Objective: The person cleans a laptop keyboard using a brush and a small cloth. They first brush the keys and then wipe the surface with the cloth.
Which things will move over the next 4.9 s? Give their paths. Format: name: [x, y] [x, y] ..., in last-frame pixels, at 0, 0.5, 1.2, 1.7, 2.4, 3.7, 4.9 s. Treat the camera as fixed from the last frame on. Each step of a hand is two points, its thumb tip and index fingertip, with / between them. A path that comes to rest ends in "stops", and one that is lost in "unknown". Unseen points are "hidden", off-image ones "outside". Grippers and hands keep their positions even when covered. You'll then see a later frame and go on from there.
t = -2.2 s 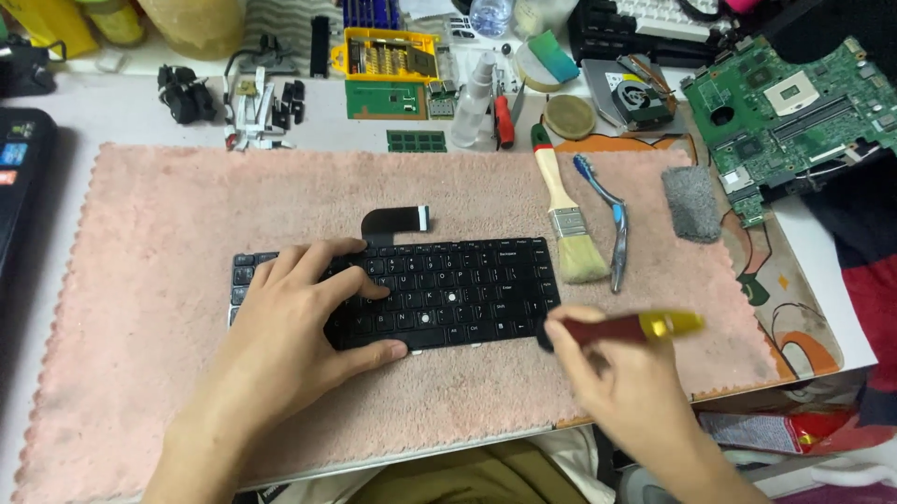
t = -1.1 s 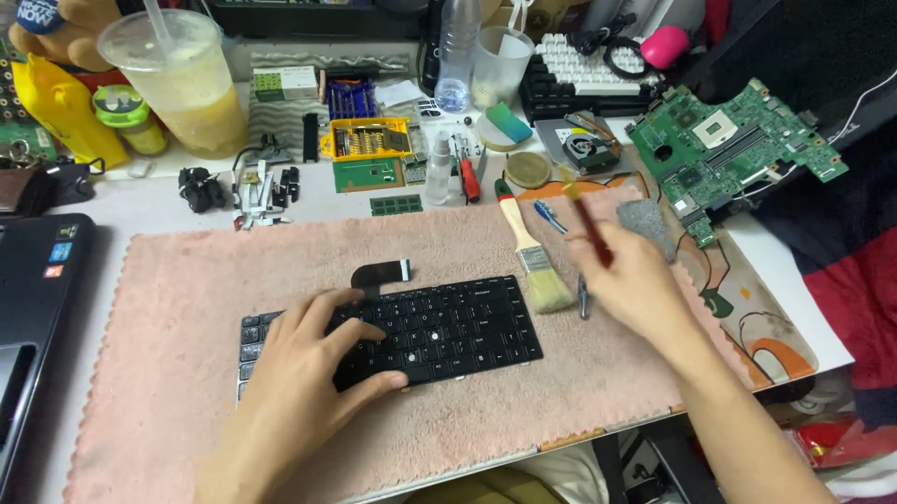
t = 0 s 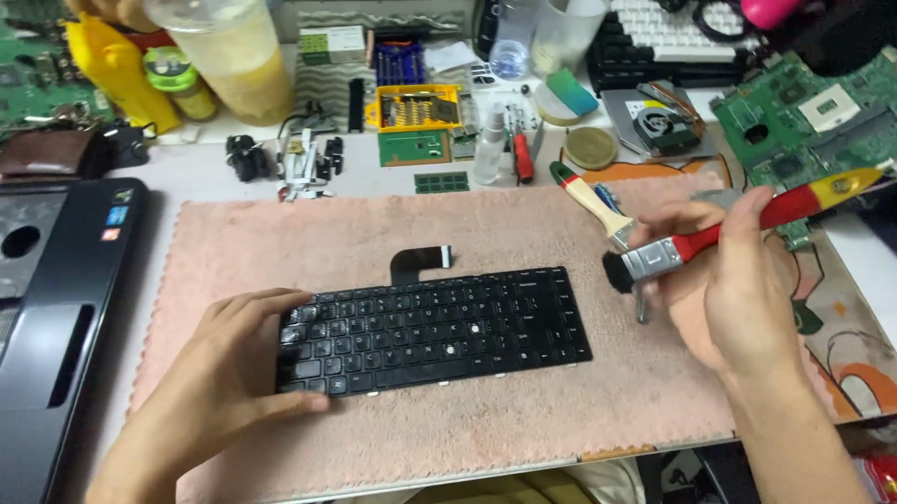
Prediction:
red and gold handled brush: [743, 224] [597, 289] [524, 311] [609, 281] [791, 287] [322, 258] [609, 224]
black laptop keyboard: [432, 332] [466, 325] [466, 325] [466, 325] [466, 325] [487, 307] [458, 330]
left hand: [326, 412]/[309, 300] [441, 384]/[428, 345] [421, 368]/[428, 361] [415, 300]/[440, 337] outside [310, 443]/[219, 282] [317, 425]/[221, 275]
right hand: [764, 190]/[652, 223] [612, 248]/[569, 273] [541, 280]/[511, 303] [580, 278]/[554, 287] [722, 268]/[702, 266] [291, 301]/[293, 286] [579, 261]/[574, 252]

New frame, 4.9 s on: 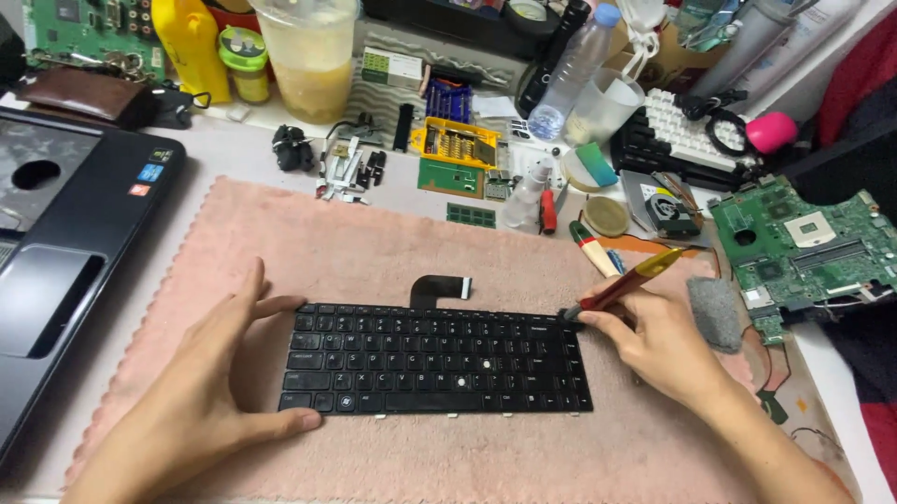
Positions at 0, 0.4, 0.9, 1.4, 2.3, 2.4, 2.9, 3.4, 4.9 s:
red and gold handled brush: [618, 287] [522, 276] [310, 281] [555, 289] [426, 287] [372, 281] [344, 299] [613, 313] [476, 319]
black laptop keyboard: [437, 361] [467, 351] [484, 344] [466, 352] [461, 350] [463, 348] [463, 349] [443, 353] [465, 343]
right hand: [586, 315]/[580, 306] [491, 307]/[485, 296] [281, 319]/[267, 304] [519, 325]/[513, 313] [398, 326]/[395, 309] [349, 324]/[342, 312] [312, 337]/[309, 325] [564, 347]/[559, 330] [439, 358]/[429, 346]

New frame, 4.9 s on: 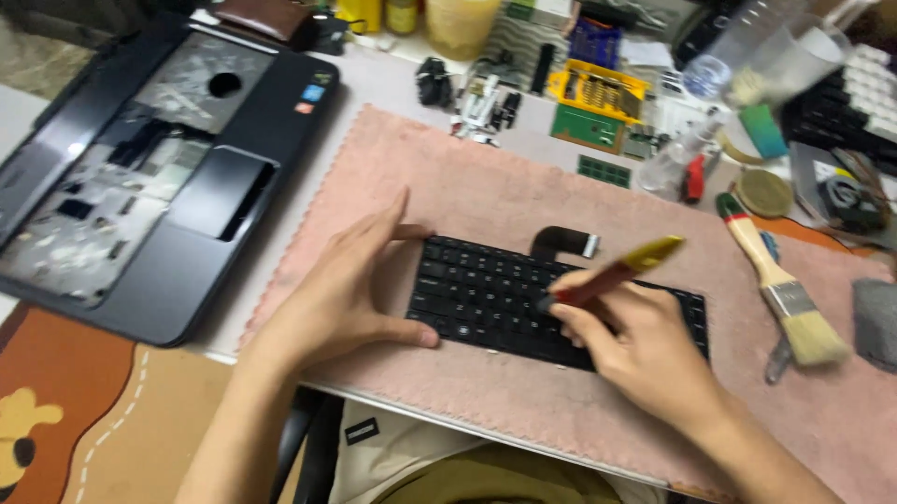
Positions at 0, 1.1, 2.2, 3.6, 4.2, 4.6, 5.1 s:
red and gold handled brush: [608, 279] [430, 253] [796, 361] [729, 367] [692, 358] [413, 277] [557, 170]
black laptop keyboard: [556, 308] [559, 317] [551, 315] [551, 314] [554, 315] [548, 317] [512, 315]
left hand: [434, 349]/[409, 189] [434, 351]/[410, 195] [417, 351]/[407, 193] [415, 291]/[420, 223] [397, 262]/[429, 233] [383, 238]/[423, 219] [401, 305]/[378, 173]
right hand: [561, 311]/[551, 297] [418, 287]/[411, 269] [728, 381]/[720, 361] [665, 385]/[649, 374] [634, 375]/[619, 365] [386, 315]/[388, 303] [474, 216]/[485, 201]

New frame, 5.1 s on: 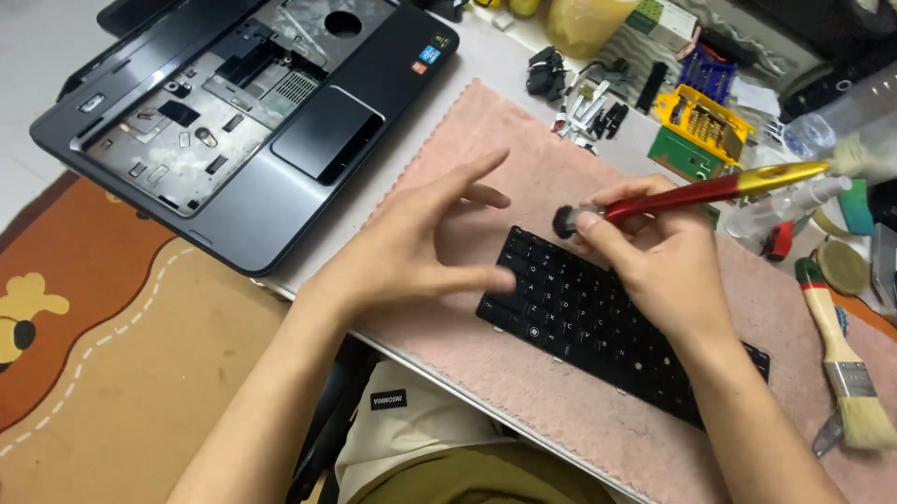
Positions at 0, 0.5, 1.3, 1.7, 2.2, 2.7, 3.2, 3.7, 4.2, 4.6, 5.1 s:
red and gold handled brush: [687, 195] [594, 204] [598, 236] [608, 242] [602, 264] [598, 280] [598, 295] [612, 299] [606, 318] [616, 286] [628, 220]
black laptop keyboard: [622, 330] [610, 317] [602, 317] [602, 317] [604, 318] [606, 322] [607, 321] [616, 322] [629, 321] stops
left hand: [506, 291]/[507, 153] [506, 349]/[510, 163] [504, 349]/[503, 163] [504, 348]/[506, 166] [505, 345]/[505, 166] [500, 353]/[508, 170] [487, 376]/[513, 186] [503, 348]/[520, 186] stops
right hand: [579, 219]/[595, 206] [530, 233]/[525, 221] [519, 276]/[517, 272] [522, 267]/[521, 257] [515, 295]/[511, 290] [505, 284]/[506, 278] [511, 324]/[510, 322] [520, 299]/[517, 293] [517, 330]/[514, 330] [541, 318]/[536, 319] [548, 254]/[550, 249]

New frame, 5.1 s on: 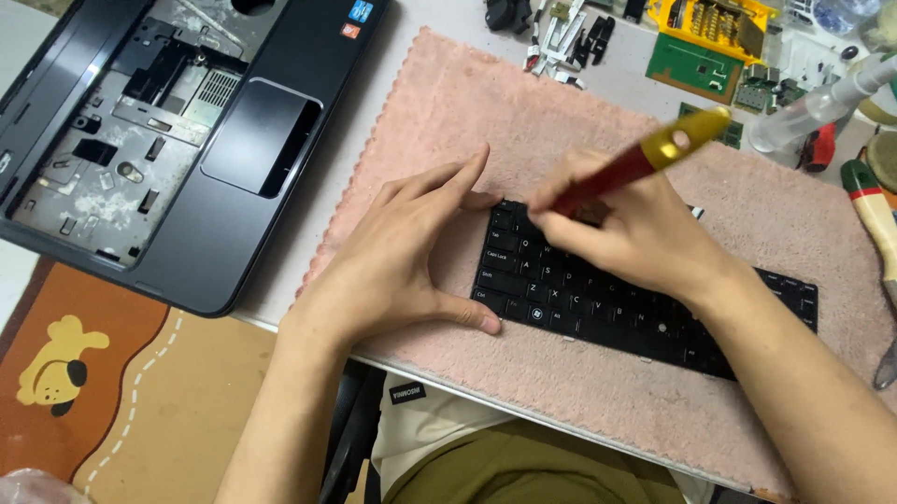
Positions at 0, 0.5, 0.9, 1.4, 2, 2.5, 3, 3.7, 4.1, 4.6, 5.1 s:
red and gold handled brush: [624, 169] [628, 210] [671, 230] [672, 199] [664, 262] [664, 247] [621, 327] [648, 303] [660, 282] [668, 205] [645, 206]
black laptop keyboard: [643, 291] [637, 293] [637, 293] [645, 296] [648, 294] [653, 295] [653, 297] [649, 294] [648, 293] [653, 293] [668, 303]
left hand: [496, 343]/[486, 148] [498, 344]/[485, 147] [496, 342]/[490, 153] [499, 341]/[498, 155] [493, 340]/[492, 162] [497, 340]/[494, 158] [493, 340]/[493, 159] [493, 342]/[493, 160] [491, 342]/[493, 160] [493, 337]/[511, 215] [499, 341]/[500, 246]
right hand: [537, 226]/[539, 218] [525, 238]/[528, 239] [559, 261]/[563, 259] [570, 227]/[570, 224] [561, 293]/[554, 292] [553, 268]/[554, 262] [536, 335]/[535, 338] [553, 309]/[558, 312] [556, 302]/[559, 306] [583, 255]/[584, 253] [578, 231]/[575, 235]

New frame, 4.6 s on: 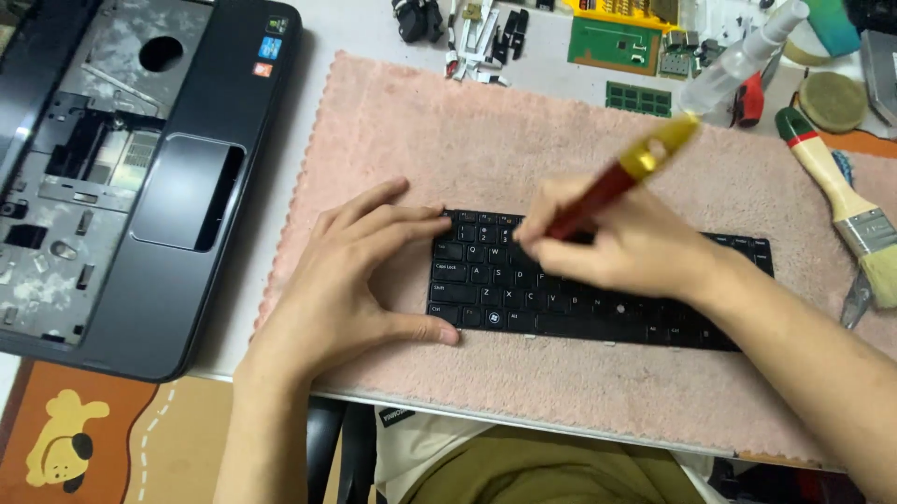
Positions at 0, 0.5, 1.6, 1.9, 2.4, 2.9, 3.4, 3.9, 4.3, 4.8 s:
red and gold handled brush: [605, 189] [584, 194] [570, 229] [556, 226] [588, 250] [568, 252] [591, 288] [638, 245] [632, 195] [592, 209]
black laptop keyboard: [603, 280] [618, 288] [617, 284] [615, 283] [621, 285] [621, 287] [624, 289] [614, 289] stops
left hand: [456, 349]/[454, 226] [461, 353]/[447, 259] [515, 355]/[497, 174] [513, 348]/[493, 175] [515, 351]/[501, 184] [519, 358]/[504, 185] [520, 359]/[504, 190] stops
right hand: [534, 252]/[535, 250] [524, 229]/[523, 234] [520, 276]/[529, 281] [515, 259]/[525, 267] [544, 296]/[544, 303] [533, 286]/[531, 287] [546, 327]/[543, 329] [585, 287]/[577, 283] [578, 239]/[571, 238] [539, 240]/[537, 244]

